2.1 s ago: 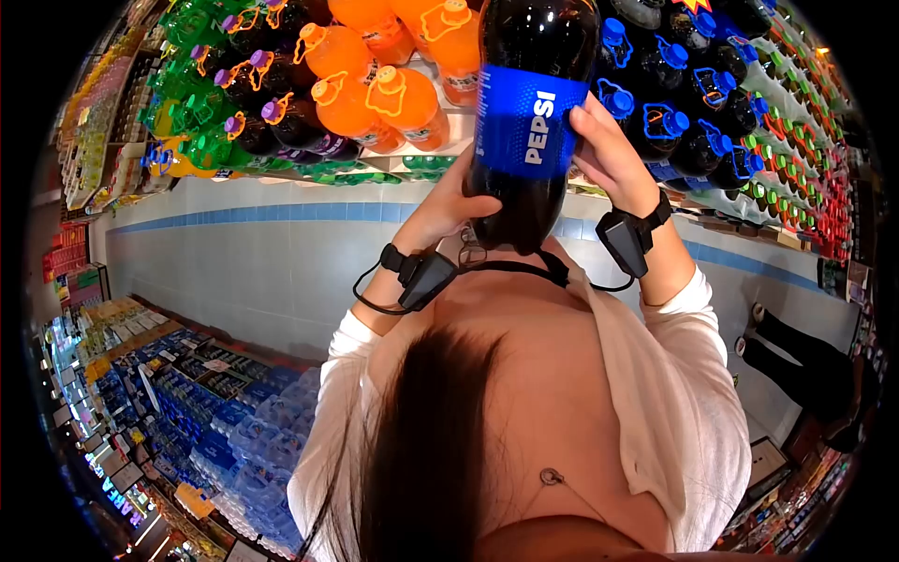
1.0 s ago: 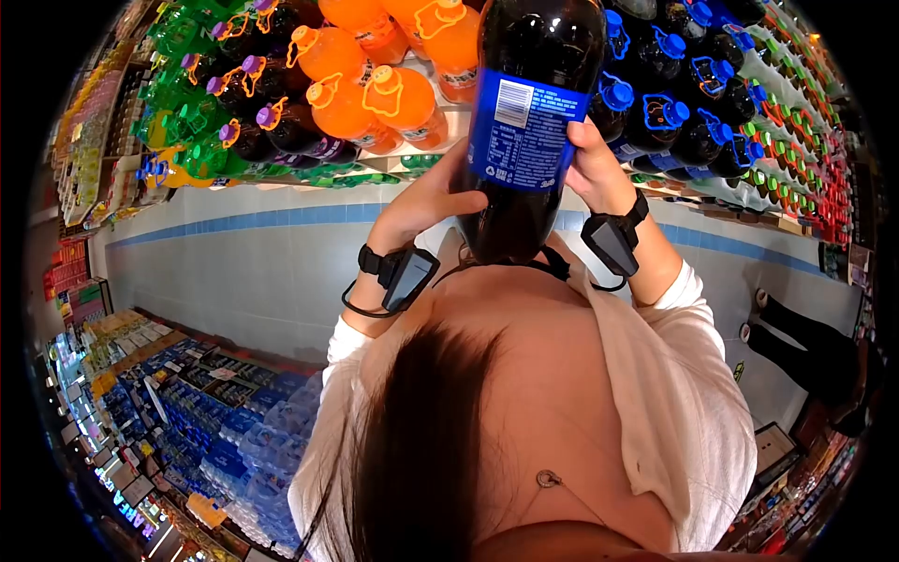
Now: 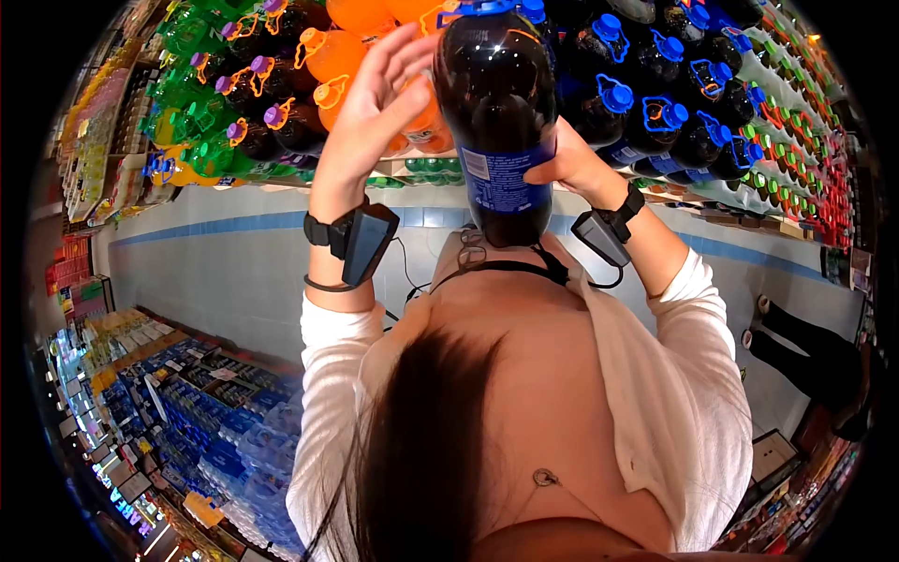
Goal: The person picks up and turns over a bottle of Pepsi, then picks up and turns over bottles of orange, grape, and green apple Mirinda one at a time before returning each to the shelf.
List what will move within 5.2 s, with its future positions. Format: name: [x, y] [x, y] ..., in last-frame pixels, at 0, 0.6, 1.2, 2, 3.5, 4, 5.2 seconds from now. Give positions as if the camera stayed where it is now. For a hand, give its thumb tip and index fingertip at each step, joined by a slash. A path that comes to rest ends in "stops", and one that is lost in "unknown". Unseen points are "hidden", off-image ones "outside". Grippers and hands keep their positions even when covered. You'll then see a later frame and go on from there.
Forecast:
Pepsi bottle with blue cap: [499, 126] [477, 148] [479, 125] [482, 106] [474, 99] [475, 94] [467, 101]
left hand: [427, 83]/[418, 27] [489, 112]/[490, 88] [487, 97]/[474, 83] [492, 85]/[477, 73] [494, 86]/[465, 70] [494, 89]/[466, 68] [372, 167]/[373, 158]
right hand: [521, 180]/[496, 98] [497, 209]/[476, 130] [477, 171]/[478, 114] [478, 136]/[470, 133] [475, 114]/[468, 111] [474, 118]/[472, 118] [370, 95]/[397, 61]

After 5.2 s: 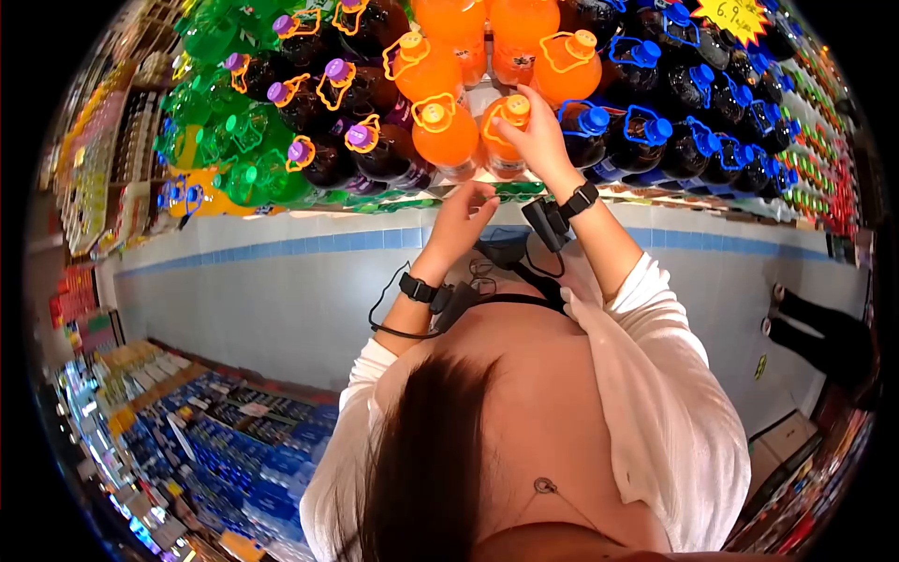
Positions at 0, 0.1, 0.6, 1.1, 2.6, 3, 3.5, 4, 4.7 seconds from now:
orange Mirinda bottle: [507, 133] [505, 132] [507, 135] [508, 145] [536, 170] [516, 137] [523, 145] [529, 153] [557, 143]
left hand: [496, 203]/[493, 192] [487, 211]/[486, 202] [476, 205]/[477, 195] [474, 188]/[469, 177] [533, 236]/[509, 146] [534, 196]/[494, 117] [550, 166]/[515, 117] [496, 137]/[510, 141] [488, 246]/[540, 195]
right hand: [495, 122]/[520, 88] [493, 117]/[517, 94] [496, 113]/[513, 102] [496, 133]/[510, 118] [525, 145]/[524, 102] [578, 150]/[565, 93] [548, 184]/[536, 125] [555, 178]/[537, 132] [620, 149]/[542, 130]

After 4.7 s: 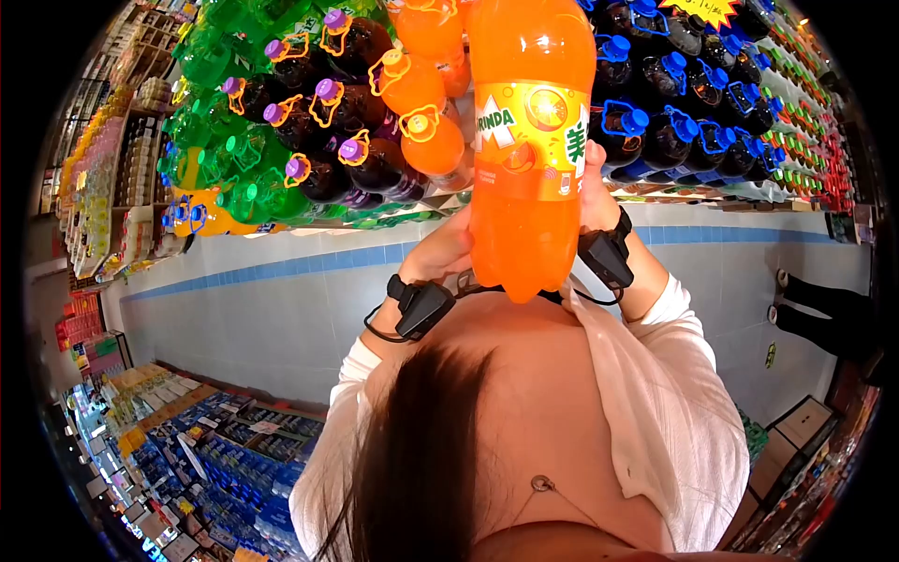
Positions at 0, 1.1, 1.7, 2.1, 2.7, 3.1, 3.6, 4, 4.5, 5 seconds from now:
orange Mirinda bottle: [531, 140] [550, 141] [498, 174] [512, 181] [510, 150] [503, 142] [503, 139] [504, 133] stops
left hand: [467, 238]/[519, 191] [534, 243]/[501, 159] [510, 115]/[514, 95] [531, 168]/[526, 143] [527, 134]/[512, 120] [519, 125]/[503, 113] [518, 124]/[502, 113] [518, 113]/[502, 102] [521, 121]/[501, 100] [516, 115]/[507, 101]
right hand: [586, 137]/[513, 128] [569, 150]/[551, 103] [513, 230]/[497, 143] [526, 223]/[513, 160] [525, 206]/[528, 167] [505, 191]/[505, 176] [503, 178]/[501, 173] [504, 164]/[500, 161] [505, 174]/[501, 163] [520, 161]/[517, 150]

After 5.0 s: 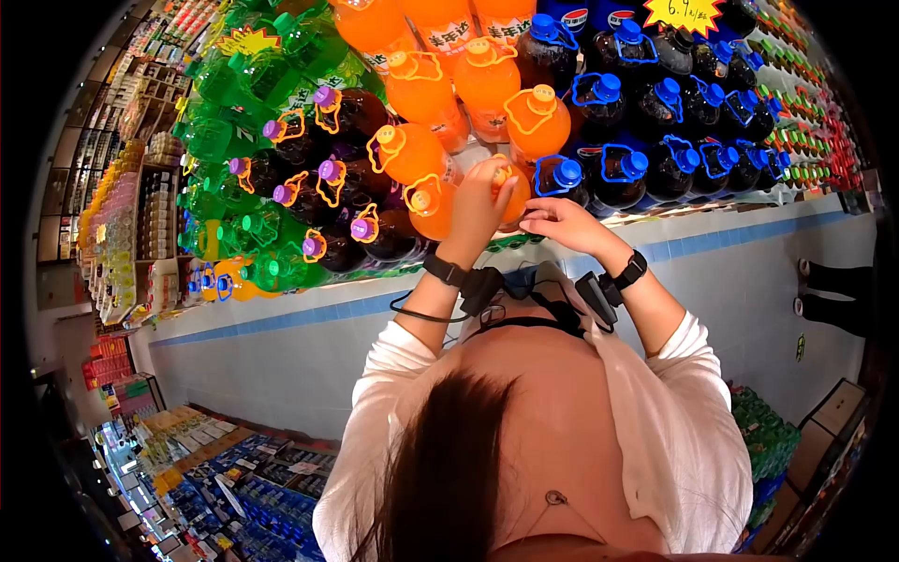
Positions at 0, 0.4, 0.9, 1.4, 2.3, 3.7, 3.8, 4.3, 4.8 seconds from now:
orange Mirinda bottle: [414, 155] [414, 155] [414, 154] [414, 153] [404, 140] [449, 215] [453, 219] [466, 237] [479, 210]
left hand: [514, 180]/[504, 166] [513, 183]/[501, 163] [415, 134]/[379, 125] [409, 125]/[401, 121] [402, 118]/[394, 118] [483, 288]/[442, 191] [487, 291]/[453, 198] [436, 277]/[467, 212] [497, 245]/[470, 196]
right hand: [523, 226]/[520, 211] [522, 216]/[516, 202] [499, 200]/[490, 189] [490, 206]/[481, 197] [401, 164]/[418, 131] [415, 202]/[401, 106] [418, 200]/[410, 95] [503, 196]/[464, 168] [505, 220]/[494, 170]

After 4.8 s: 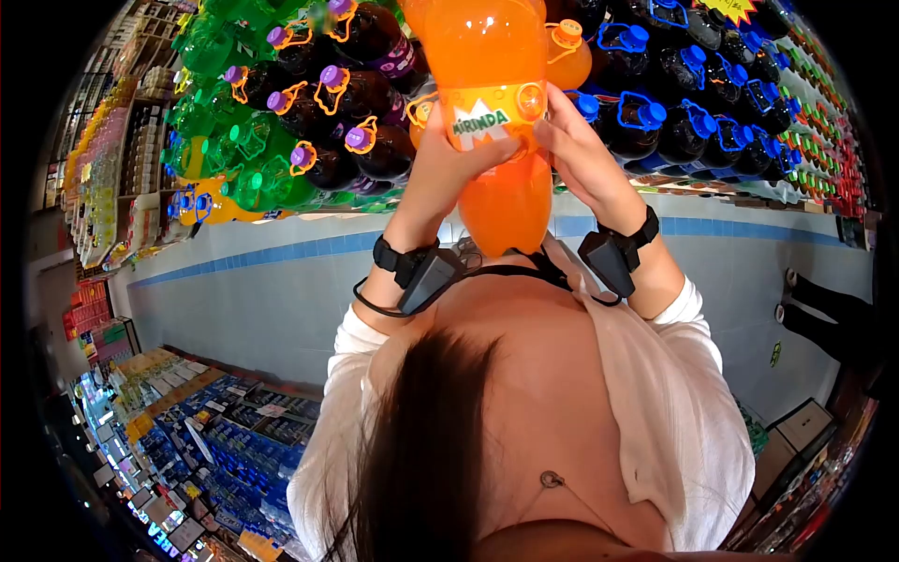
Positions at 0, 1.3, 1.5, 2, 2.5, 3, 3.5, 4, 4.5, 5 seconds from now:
orange Mirinda bottle: [494, 115] [538, 118] [548, 111] [523, 72] [445, 11] [455, 23] [471, 37] [482, 49] [482, 56] [483, 58]
left hand: [514, 145]/[488, 98] [517, 245]/[491, 145] [522, 236]/[488, 146] outside outside outside outside [500, 32]/[488, 23] [500, 41]/[490, 32] [501, 47]/[487, 29]
right hand: [527, 118]/[517, 77] [571, 121]/[549, 68] [560, 126]/[560, 64] [551, 48]/outside [425, 39]/outside [442, 69]/outside [475, 81]/[489, 35] [468, 82]/[490, 51] [469, 85]/[483, 55] [471, 81]/[504, 55]

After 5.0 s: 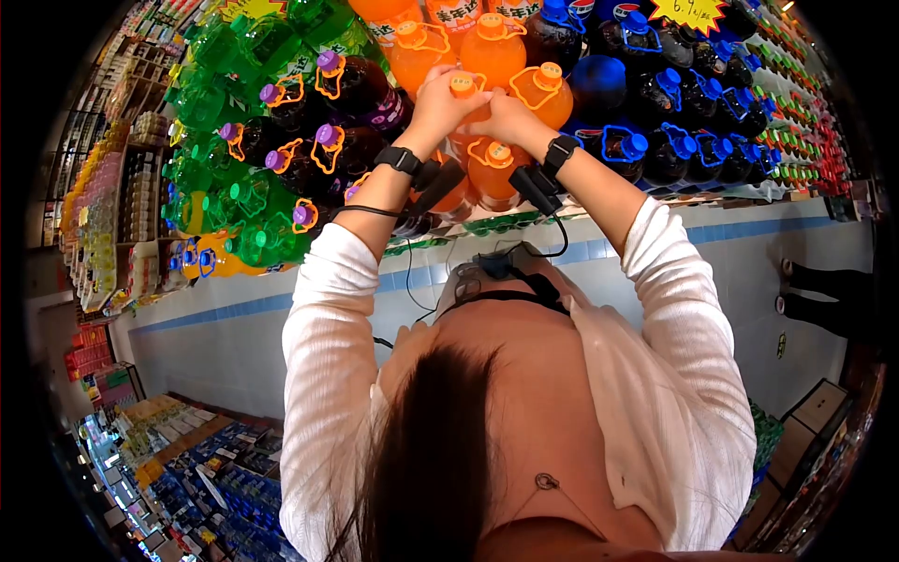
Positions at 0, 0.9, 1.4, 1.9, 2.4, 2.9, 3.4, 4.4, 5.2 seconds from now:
orange Mirinda bottle: [420, 56] [420, 56] [418, 57] [415, 49] [363, 3] [433, 128] [499, 178] [480, 166] [493, 192]
left hand: [486, 97]/[472, 79] [455, 82]/[430, 60] [449, 70]/[398, 40] [438, 55]/[394, 36] outside [480, 34]/outside [462, 257]/[455, 166] [502, 250]/[438, 184] [485, 290]/[481, 206]
right hand: [461, 133]/[490, 103] [454, 92]/[471, 53] [393, 55]/[410, 30] [386, 41]/[396, 14] outside [449, 152]/[444, 43] [566, 148]/[485, 126] [476, 188]/[484, 133] [529, 194]/[493, 144]

